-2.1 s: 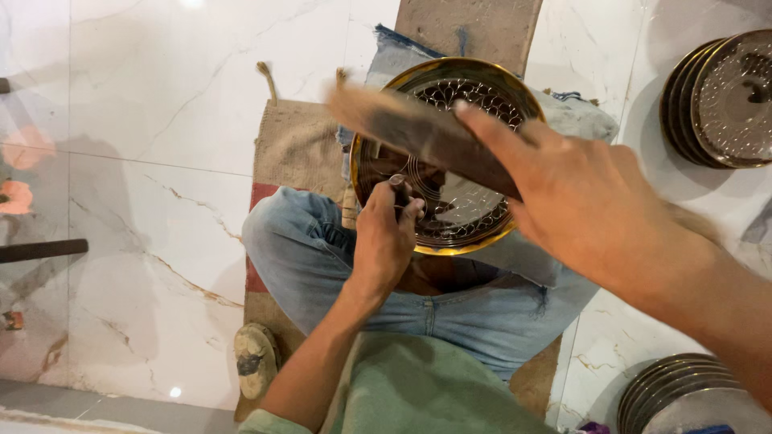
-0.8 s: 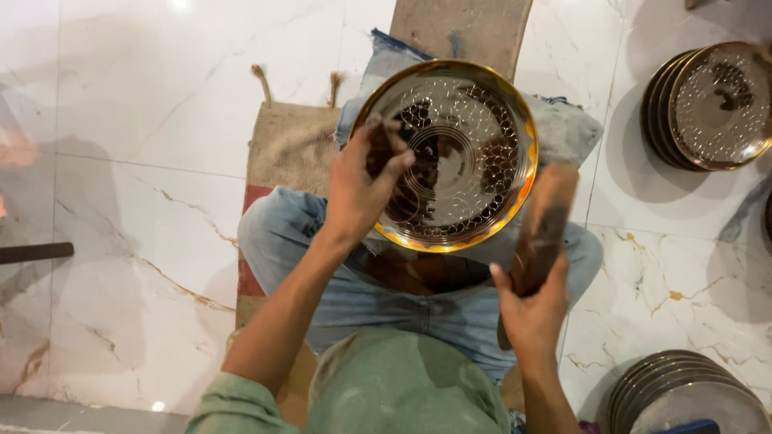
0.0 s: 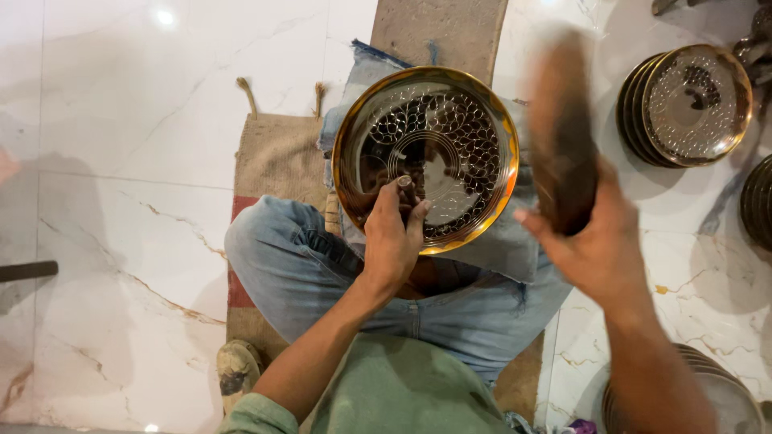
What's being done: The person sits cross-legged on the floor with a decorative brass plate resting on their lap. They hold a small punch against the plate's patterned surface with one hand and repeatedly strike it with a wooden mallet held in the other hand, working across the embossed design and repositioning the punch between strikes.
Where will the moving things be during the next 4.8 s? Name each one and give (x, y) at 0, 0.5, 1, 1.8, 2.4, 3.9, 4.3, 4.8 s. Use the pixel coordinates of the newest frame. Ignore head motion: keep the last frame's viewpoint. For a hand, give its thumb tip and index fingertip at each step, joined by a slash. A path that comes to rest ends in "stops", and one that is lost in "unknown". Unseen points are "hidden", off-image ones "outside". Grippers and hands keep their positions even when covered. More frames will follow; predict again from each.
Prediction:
long wooden mallet stick: (563, 163) (561, 192) (537, 273) (530, 283) (568, 228) (540, 284) (576, 290) (572, 213)
small metal punch: (407, 195) (427, 194) (468, 229) (470, 229) (400, 174) (470, 206) (470, 218) (445, 190)
left hand: (426, 203)/(407, 182) (438, 205)/(437, 178) (455, 245)/(485, 228) (456, 242)/(491, 230) (421, 189)/(405, 158) (458, 224)/(486, 203) (451, 231)/(488, 217) (445, 205)/(458, 176)
right hand: (524, 215)/(576, 148) (566, 218)/(542, 154) (525, 293)/(570, 265) (503, 307)/(560, 271) (538, 258)/(586, 193) (507, 305)/(563, 277) (512, 290)/(563, 272) (547, 236)/(582, 178)

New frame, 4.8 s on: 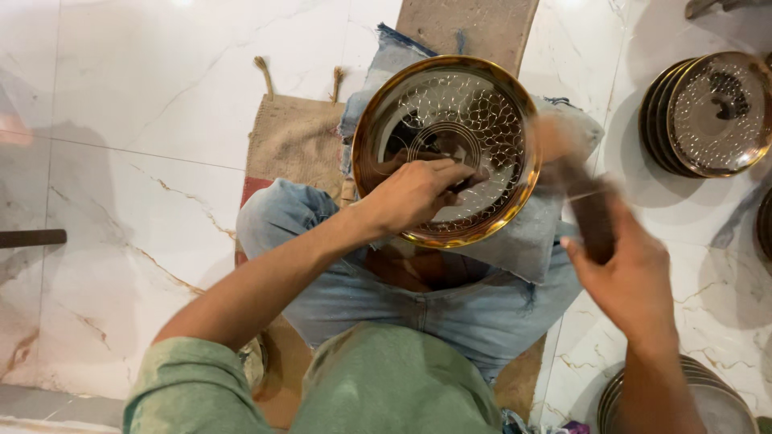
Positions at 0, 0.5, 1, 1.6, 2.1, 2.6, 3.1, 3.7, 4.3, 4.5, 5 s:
long wooden mallet stick: (589, 217) (601, 179) (595, 180) (609, 248) (613, 286) (585, 199) (597, 170) (586, 171) (638, 245) (587, 208) (674, 181)
small metal punch: (461, 184) (413, 176) (428, 169) (477, 196) (484, 194) (460, 172) (410, 166) (439, 166) (472, 176) (465, 173) (466, 169)
left hand: (460, 200)/(475, 171) (435, 179)/(418, 161) (441, 181)/(432, 156) (460, 210)/(499, 187) (469, 209)/(507, 190) (463, 189)/(478, 159) (430, 173)/(415, 163) (451, 178)/(454, 148) (465, 193)/(493, 163) (461, 192)/(483, 163) (460, 188)/(478, 153)
right hand: (561, 238)/(603, 182) (583, 185)/(560, 121) (576, 191)/(525, 114) (541, 262)/(603, 232) (546, 278)/(617, 267) (567, 215)/(600, 145) (567, 176)/(535, 108) (583, 202)/(568, 133) (571, 249)/(663, 226) (555, 235)/(593, 182) (588, 212)/(691, 165)

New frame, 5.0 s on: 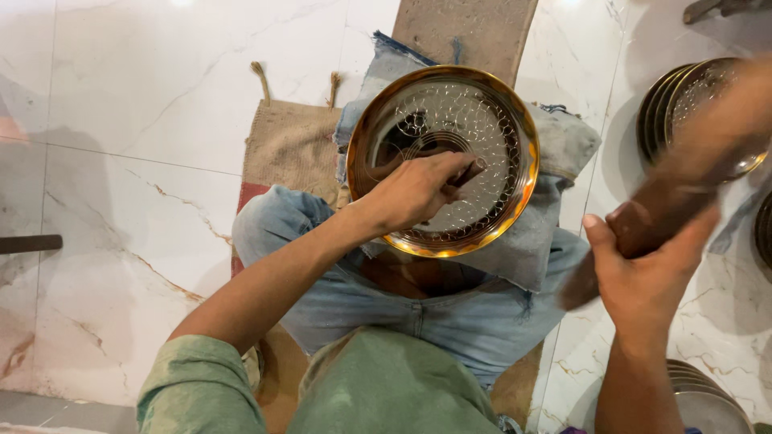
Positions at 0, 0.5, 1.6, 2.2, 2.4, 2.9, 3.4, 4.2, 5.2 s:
long wooden mallet stick: (669, 193) (536, 267) (556, 205) (525, 322) (516, 333) (516, 333) (539, 323) (566, 221) (589, 258)
small metal punch: (462, 176) (481, 216) (367, 163) (346, 191) (293, 190) (362, 176) (415, 177) (449, 191) (456, 200)
left hand: (456, 196)/(474, 160) (464, 222)/(501, 219) (393, 155)/(379, 144) (364, 189)/(358, 180) (312, 189)/(300, 172) (392, 177)/(379, 164) (435, 188)/(428, 166) (444, 212)/(465, 184) (445, 213)/(474, 189)
right hand: (584, 222)/(687, 176) (525, 284)/(583, 262) (554, 233)/(582, 162) (541, 270)/(572, 251) (522, 212)/(541, 186) (524, 263)/(567, 238) (529, 313)/(567, 283) (566, 258)/(561, 182) (570, 251)/(586, 193)

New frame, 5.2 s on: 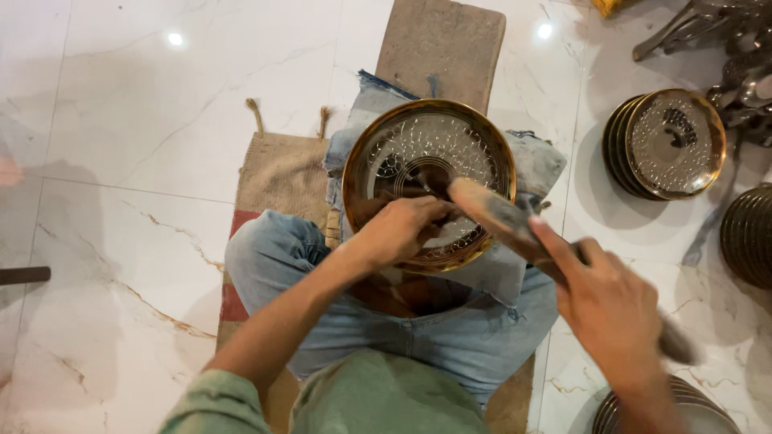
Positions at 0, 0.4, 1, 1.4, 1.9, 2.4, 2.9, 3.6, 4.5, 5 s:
long wooden mallet stick: (561, 263) (568, 324) (521, 283) (543, 247) (542, 208) (565, 201) (553, 201) (555, 252) (613, 279) (551, 255)
small metal punch: (440, 219) (460, 218) (466, 232) (449, 207) (395, 216) (390, 213) (397, 213) (455, 212) (457, 220) (435, 217)
left hand: (430, 232)/(456, 208) (446, 234)/(476, 207) (448, 243)/(483, 227) (443, 227)/(462, 201) (412, 214)/(404, 206) (411, 213)/(395, 210) (414, 210)/(404, 201) (450, 228)/(467, 200) (444, 237)/(471, 209) (435, 229)/(450, 205)
right hand: (548, 262)/(556, 207) (516, 317)/(578, 308) (512, 314)/(560, 289) (542, 272)/(574, 210) (530, 217)/(454, 165) (533, 203)/(470, 156) (523, 216)/(447, 164) (542, 281)/(574, 220) (543, 292)/(622, 259) (544, 272)/(553, 209)

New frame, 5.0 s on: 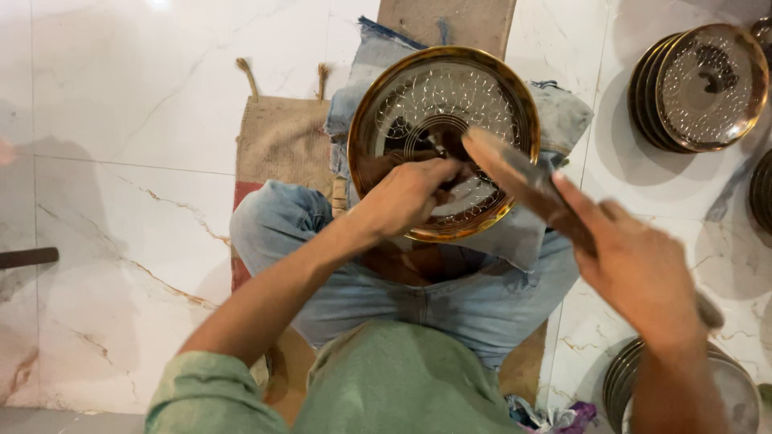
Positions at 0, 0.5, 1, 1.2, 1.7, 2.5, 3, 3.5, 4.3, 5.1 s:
long wooden mallet stick: (577, 219) (510, 158) (515, 107) (534, 152) (591, 209) (543, 284) (616, 276) (549, 215) (569, 190) (585, 182)
small metal punch: (448, 182) (400, 188) (404, 181) (411, 182) (447, 177) (475, 191) (477, 198) (457, 176) (390, 193) (409, 186)
left hand: (447, 195)/(464, 168) (420, 194)/(403, 188) (422, 186)/(406, 176) (428, 188)/(413, 171) (451, 194)/(457, 167) (478, 203)/(505, 191) (458, 212)/(494, 191) (447, 192)/(466, 169) (411, 191)/(397, 188) (427, 183)/(413, 181)
right hand: (564, 235)/(576, 168) (554, 185)/(460, 134) (521, 164)/(523, 63) (532, 177)/(482, 91) (579, 222)/(574, 151) (510, 305)/(567, 281) (548, 279)/(637, 261) (557, 245)/(583, 188) (558, 197)/(458, 149) (574, 190)/(485, 146)

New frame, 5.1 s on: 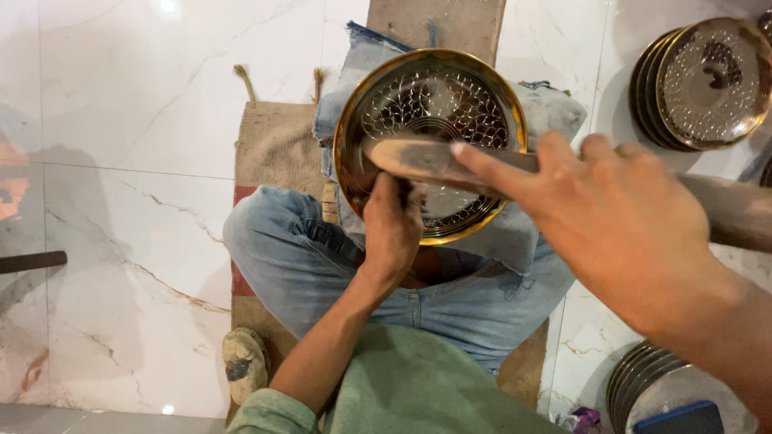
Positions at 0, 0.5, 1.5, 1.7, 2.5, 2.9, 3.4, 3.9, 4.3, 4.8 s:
long wooden mallet stick: (573, 183) (621, 135) (540, 290) (544, 290) (546, 300) (623, 224) (591, 185) (582, 244) (553, 265) (554, 214)
small metal punch: (403, 188) (427, 174) (471, 223) (406, 126) (466, 153) (468, 158) (442, 156) (476, 189) (468, 171) (460, 164)
left hand: (421, 185)/(407, 184) (435, 191)/(434, 166) (450, 232)/(476, 226) (426, 139)/(426, 111) (461, 173)/(479, 135) (460, 180)/(481, 151) (450, 173)/(456, 143) (456, 204)/(483, 187) (455, 190)/(486, 158) (454, 182)/(466, 160)
right hand: (563, 192)/(472, 148) (568, 191)/(652, 98) (514, 304)/(547, 285) (507, 312)/(559, 287) (533, 295)/(547, 288) (566, 239)/(640, 201) (590, 210)/(558, 141) (538, 260)/(599, 231) (514, 277)/(576, 251) (552, 233)/(562, 183)

